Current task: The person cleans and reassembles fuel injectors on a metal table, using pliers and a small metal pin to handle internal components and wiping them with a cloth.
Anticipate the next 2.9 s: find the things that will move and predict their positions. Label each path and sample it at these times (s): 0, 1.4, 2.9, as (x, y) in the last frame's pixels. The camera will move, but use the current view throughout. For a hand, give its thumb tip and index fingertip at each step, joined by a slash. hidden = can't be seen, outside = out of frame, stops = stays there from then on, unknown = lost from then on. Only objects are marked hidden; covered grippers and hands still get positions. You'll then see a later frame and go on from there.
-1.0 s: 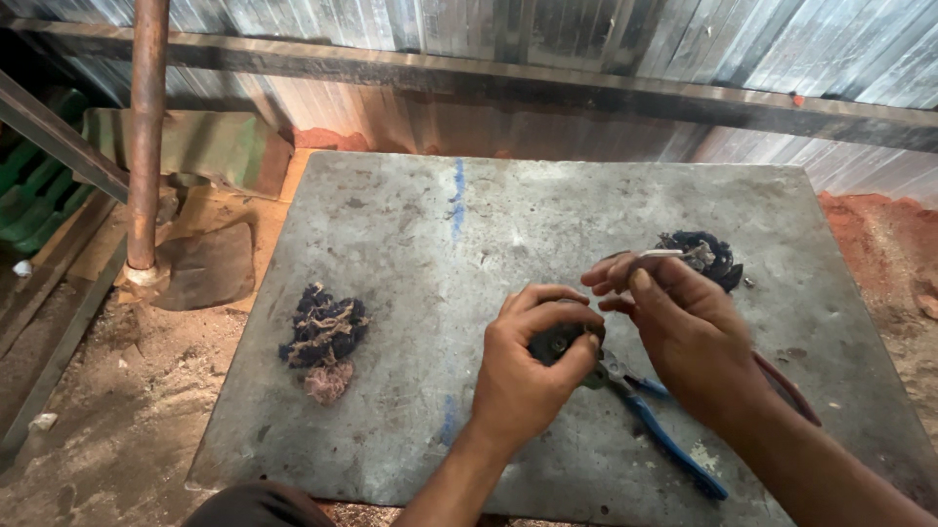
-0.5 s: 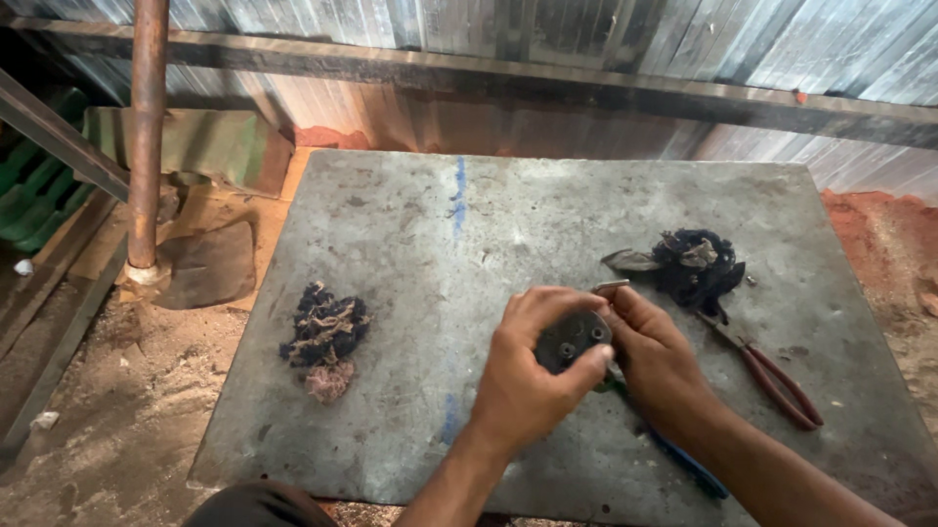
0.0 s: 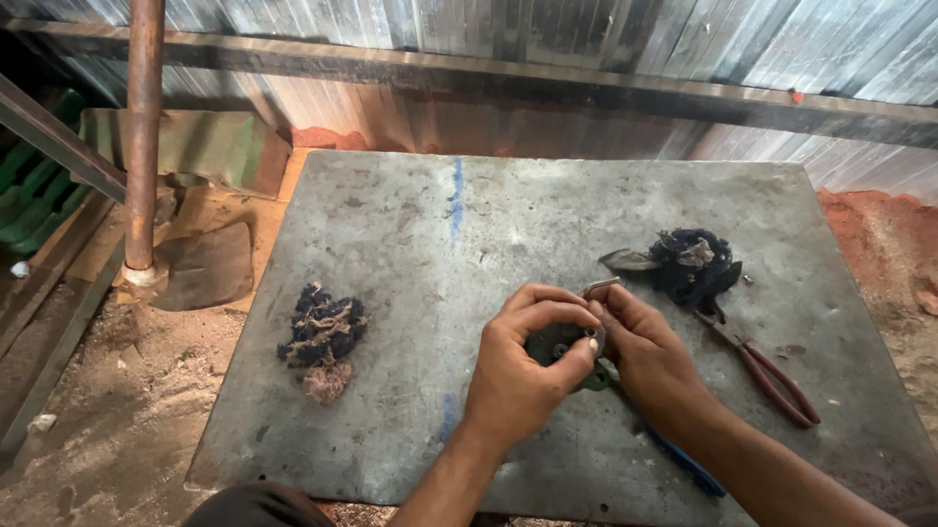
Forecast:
left hand: (587, 345)/(594, 328) (601, 352)/(586, 332) (601, 369)/(572, 304)
right hand: (594, 309)/(573, 313) (585, 312)/(565, 319) (595, 342)/(587, 317)

